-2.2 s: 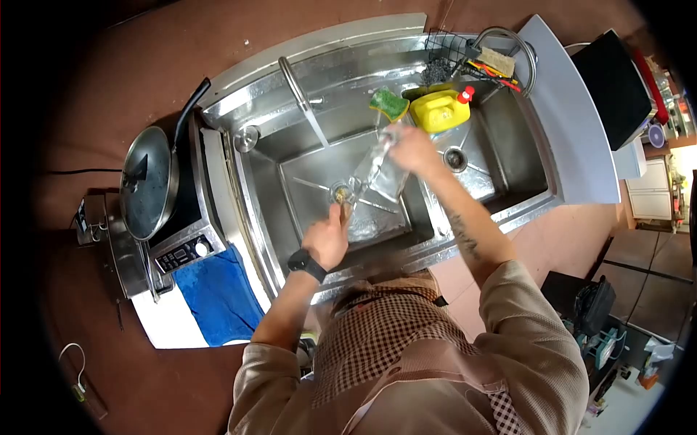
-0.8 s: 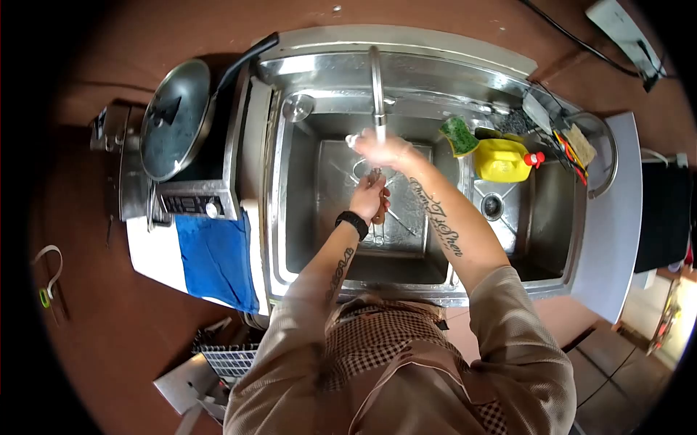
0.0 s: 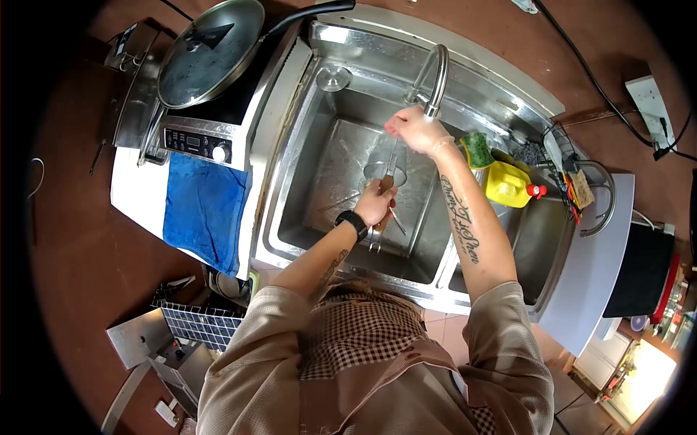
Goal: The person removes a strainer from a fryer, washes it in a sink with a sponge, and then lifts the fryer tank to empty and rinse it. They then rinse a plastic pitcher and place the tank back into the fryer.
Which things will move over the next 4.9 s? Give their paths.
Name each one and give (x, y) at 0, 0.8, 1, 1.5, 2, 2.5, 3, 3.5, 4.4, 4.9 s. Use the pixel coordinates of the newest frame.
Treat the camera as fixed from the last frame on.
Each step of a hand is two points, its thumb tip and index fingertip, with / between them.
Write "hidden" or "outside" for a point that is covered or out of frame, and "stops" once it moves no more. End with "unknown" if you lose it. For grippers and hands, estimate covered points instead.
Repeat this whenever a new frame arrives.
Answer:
mesh strainer with wooden handle: (386, 163) (394, 152) (413, 149) (402, 153) (401, 157) (411, 152) (387, 156) (407, 148) (414, 160) (391, 158)
left hand: (396, 189)/(392, 190) (363, 148)/(381, 150) (394, 138)/(401, 139) (400, 144)/(410, 142) (412, 148)/(418, 150) (391, 135)/(400, 135) (353, 147)/(371, 148) (375, 132)/(393, 134) (389, 138)/(409, 138) (356, 150)/(373, 153)
right hand: (392, 120)/(390, 129) (408, 152)/(414, 112) (432, 145)/(436, 122) (400, 109)/(392, 119) (402, 113)/(396, 120) (407, 122)/(403, 128) (403, 104)/(395, 114) (414, 114)/(409, 121) (407, 124)/(400, 131) (401, 116)/(394, 122)

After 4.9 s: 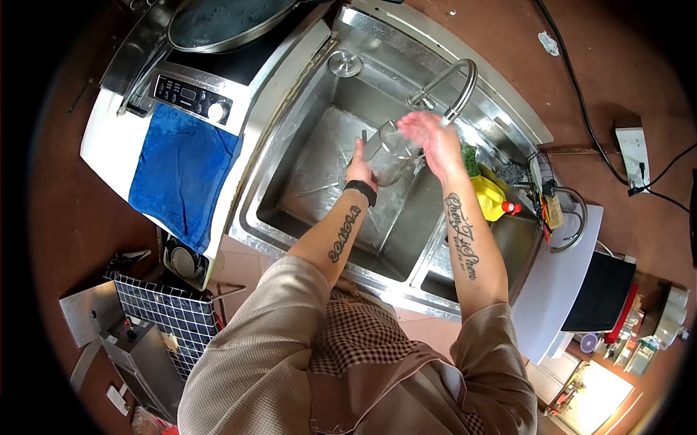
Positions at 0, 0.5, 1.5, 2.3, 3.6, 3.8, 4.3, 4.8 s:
mesh strainer with wooden handle: (389, 153) (383, 165) (394, 141) (427, 179) (407, 162) (413, 162) (416, 172) (421, 173)
left hand: (357, 138)/(370, 145) (360, 141)/(368, 145) (368, 141)/(385, 142) (420, 154)/(415, 159) (398, 156)/(401, 152) (400, 153)/(401, 151) (408, 156)/(405, 161) (412, 169)/(412, 165)
right hand: (421, 113)/(412, 118) (427, 117)/(419, 124) (397, 149)/(406, 109) (422, 204)/(456, 180) (404, 140)/(416, 139) (420, 143)/(420, 144) (519, 202)/(518, 200) (550, 221)/(550, 222)

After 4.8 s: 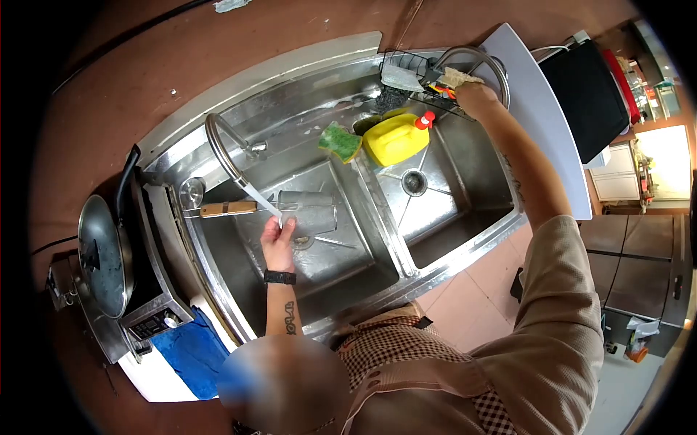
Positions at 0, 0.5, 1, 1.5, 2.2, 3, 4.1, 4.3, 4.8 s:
mesh strainer with wooden handle: (303, 212) (303, 238) (299, 251) (307, 243) (295, 245) (305, 241) (303, 235) (304, 234) (312, 234)
small black scrub brush: hidden (343, 207) (315, 220) (309, 223) (313, 210) (302, 223) (309, 227) (309, 226) (342, 208)
left hand: (292, 219)/(289, 215) (275, 229)/(279, 232) (266, 228)/(273, 236) (272, 220)/(279, 229) (262, 221)/(269, 229) (275, 221)/(280, 230) stops
right hand: (464, 98)/(465, 98) (358, 206)/(357, 206) (321, 222)/(334, 224) (321, 222)/(334, 229) (320, 211)/(333, 221) (312, 224)/(330, 236) (315, 223)/(335, 233) (317, 221)/(331, 235) (354, 212)/(368, 230)

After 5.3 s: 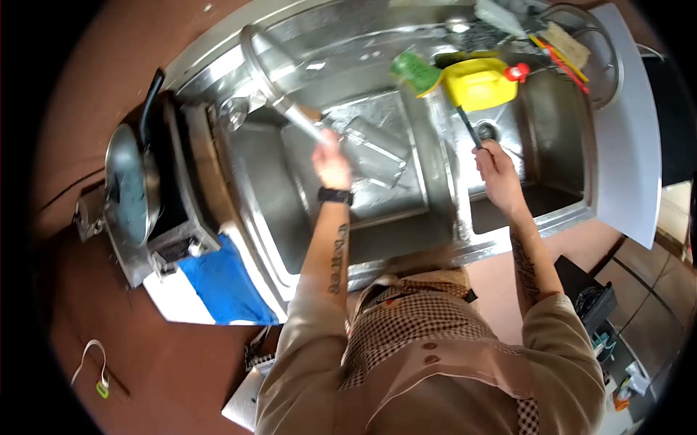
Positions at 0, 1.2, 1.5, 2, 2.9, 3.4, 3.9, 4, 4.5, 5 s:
mesh strainer with wooden handle: (372, 150) (363, 143) (332, 147) (321, 161) (354, 196) (273, 412) (351, 425) (386, 428) (395, 429) (385, 434)
left hand: (335, 134)/(339, 139) (328, 134)/(330, 136) (305, 148)/(307, 149) (314, 172)/(311, 166) (360, 238)/(344, 217) (309, 391)/(281, 393) (377, 431)/(378, 428) (401, 428)/(405, 424) (412, 430)/(413, 427) outside
right hand: (482, 151)/(477, 152) (407, 139)/(406, 116) (334, 146)/(336, 112) (327, 136)/(331, 133) (371, 193)/(362, 156) (283, 419)/(257, 426) (319, 428)/(310, 428) (334, 429)/(325, 428) (354, 432)/(345, 429) (355, 417)/(350, 411)

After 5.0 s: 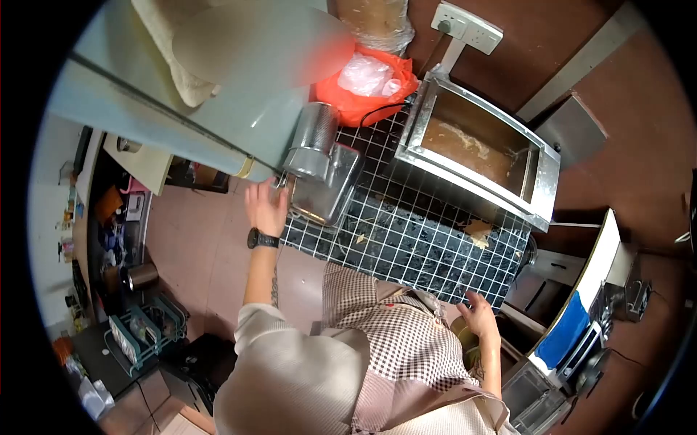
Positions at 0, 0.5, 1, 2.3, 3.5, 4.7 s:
stainless steel fryer tank: (477, 154) (477, 154) (477, 154) (477, 180) (470, 232) (470, 232)
black power cord: (381, 112) (404, 113) hidden (417, 72) (402, 151) (402, 151)
small clear plastic bag: (439, 74) (439, 74) (439, 74) (439, 74) (503, 152) (383, 80)
left hand: (286, 189)/(276, 179) (403, 113)/(408, 107) (400, 94)/(401, 95) (413, 84)/(430, 97) (390, 193)/(393, 192) (376, 77)/(381, 70)
right hand: (461, 306)/(466, 299) (472, 328)/(475, 326) (466, 329)/(468, 326) (550, 247)/(545, 238) (522, 172)/(520, 166) (370, 78)/(375, 70)

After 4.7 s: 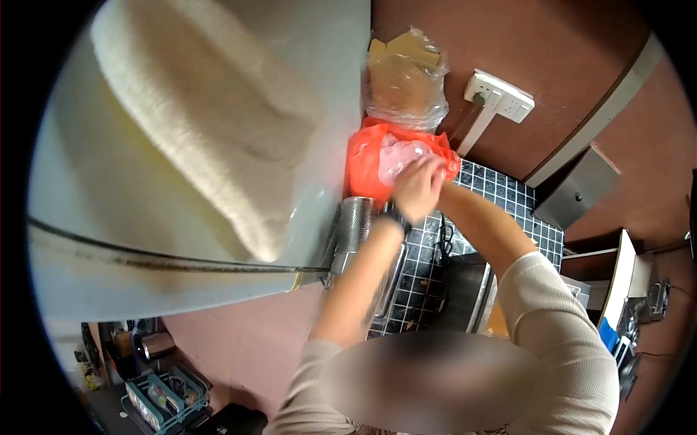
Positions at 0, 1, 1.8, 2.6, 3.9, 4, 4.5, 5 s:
right hand: (415, 167)/(417, 156) (542, 325)/(538, 312) (574, 344)/(575, 335) (584, 404)/(590, 390) outside outside outside outside

